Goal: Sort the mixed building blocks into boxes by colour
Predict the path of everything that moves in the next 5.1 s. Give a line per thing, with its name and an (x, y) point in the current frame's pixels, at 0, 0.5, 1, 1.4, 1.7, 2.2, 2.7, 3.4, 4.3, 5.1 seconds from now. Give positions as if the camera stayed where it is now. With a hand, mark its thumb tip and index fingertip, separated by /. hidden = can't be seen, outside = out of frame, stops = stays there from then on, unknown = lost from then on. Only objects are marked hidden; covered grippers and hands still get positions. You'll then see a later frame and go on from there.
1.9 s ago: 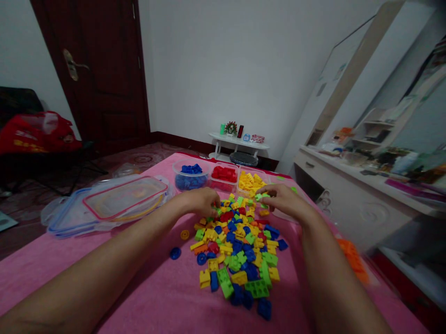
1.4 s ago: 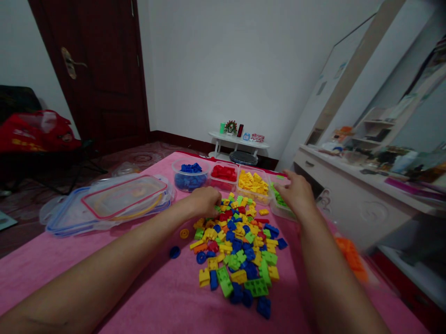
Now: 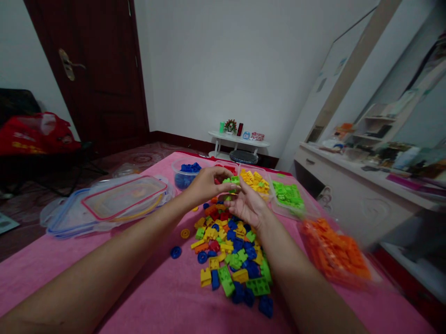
handful of green blocks: (231, 183) (266, 179) hidden hidden hidden hidden hidden hidden hidden hidden
bunch of lime green blocks: hidden hidden hidden hidden hidden hidden hidden hidden (236, 209) (246, 190)
left hand: (237, 187)/(235, 181) (233, 189)/(237, 184) (230, 203)/(233, 199) (231, 204)/(232, 200) (231, 204)/(232, 199) (231, 204)/(232, 200) (231, 204)/(232, 200) (228, 203)/(227, 205) (231, 206)/(242, 202) (236, 188)/(234, 184)
right hand: (237, 177)/(228, 187) (266, 172)/(263, 174) (273, 170)/(273, 173) (262, 187)/(260, 182) (274, 177)/(276, 173) (252, 183)/(254, 187) unknown

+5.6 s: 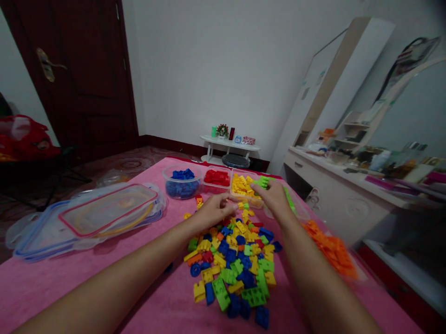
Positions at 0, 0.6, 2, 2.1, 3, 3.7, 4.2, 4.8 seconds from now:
pile of mixed building blocks: (233, 260) (233, 260) (219, 244) (219, 244) (214, 243) (215, 234) (212, 244) (212, 244)
bunch of lime green blocks: (263, 183) (275, 194) hidden hidden hidden hidden hidden hidden
left hand: (240, 205)/(239, 201) (238, 221)/(242, 219) unknown
right hand: (252, 184)/(257, 190) (274, 192)/(274, 192) (215, 278)/(221, 230) (208, 259)/(213, 222) (237, 217)/(238, 207) (149, 269)/(149, 254) (221, 204)/(220, 206) (241, 217)/(235, 211)

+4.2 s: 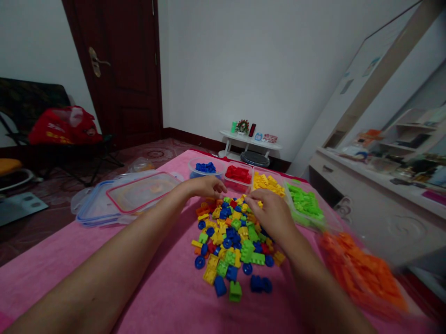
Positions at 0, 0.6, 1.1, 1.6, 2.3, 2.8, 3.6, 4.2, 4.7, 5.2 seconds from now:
handful of yellow blocks: hidden hidden (269, 214) (251, 201) (281, 186) hidden hidden hidden hidden hidden
handful of blue blocks: hidden hidden hidden hidden (268, 230) (268, 229) (280, 236) (275, 198) (254, 200) (219, 156)
left hand: (221, 200)/(227, 196) (212, 200)/(212, 199) (241, 195)/(238, 196) (255, 198)/(245, 200) (239, 189)/(235, 194) (240, 201)/(242, 202) (223, 212)/(230, 207) (245, 199)/(249, 197) (251, 183)/(263, 200) (222, 148)/(225, 155)
right hand: (246, 202)/(244, 204) (263, 218)/(256, 211) (266, 218)/(263, 213) (246, 209)/(242, 191) (276, 188)/(282, 176) (269, 232)/(268, 227) (280, 241)/(278, 238) (270, 198)/(268, 193) (259, 195)/(255, 186) (273, 186)/(268, 187)

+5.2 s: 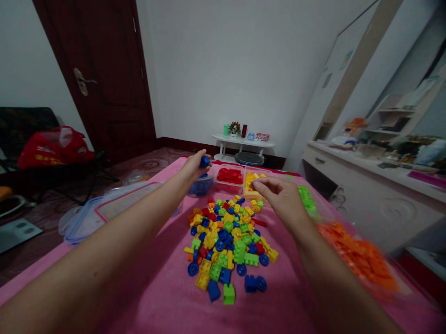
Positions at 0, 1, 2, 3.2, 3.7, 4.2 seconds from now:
left hand: (207, 153)/(211, 159) (226, 209)/(229, 206) (212, 202)/(217, 199) (244, 163)/(243, 164) (212, 210)/(214, 212) (206, 221)/(214, 217)
right hand: (255, 185)/(252, 186) (265, 225)/(259, 223) (265, 223)/(262, 223) (266, 185)/(262, 183) (236, 211)/(228, 209) (240, 218)/(230, 218)

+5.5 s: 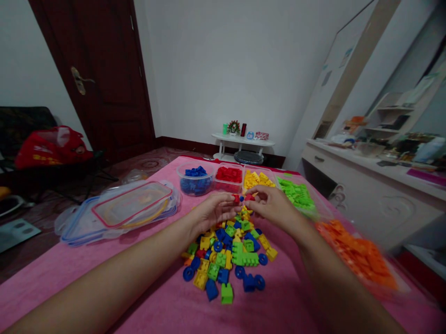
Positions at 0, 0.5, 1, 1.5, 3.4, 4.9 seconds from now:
handful of red blocks: (242, 199) (228, 204) (235, 171) hidden hidden hidden
left hand: (234, 200)/(234, 198) (233, 194)/(235, 199) (242, 164)/(242, 164) (234, 205)/(242, 206) unknown
right hand: (246, 202)/(245, 198) (257, 185)/(254, 181) (258, 191)/(254, 191) (253, 221)/(244, 219) (260, 208)/(259, 210) (263, 209)/(258, 205)

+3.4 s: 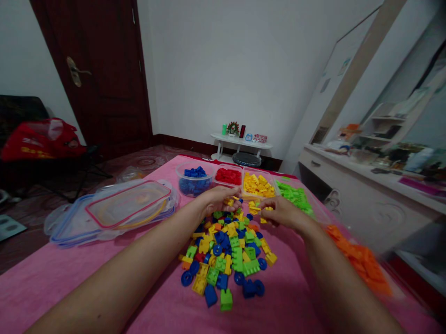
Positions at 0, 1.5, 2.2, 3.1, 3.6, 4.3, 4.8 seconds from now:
right hand: (261, 211)/(260, 213) (262, 211)/(257, 207) (263, 222)/(259, 217) (254, 218)/(252, 213) unknown

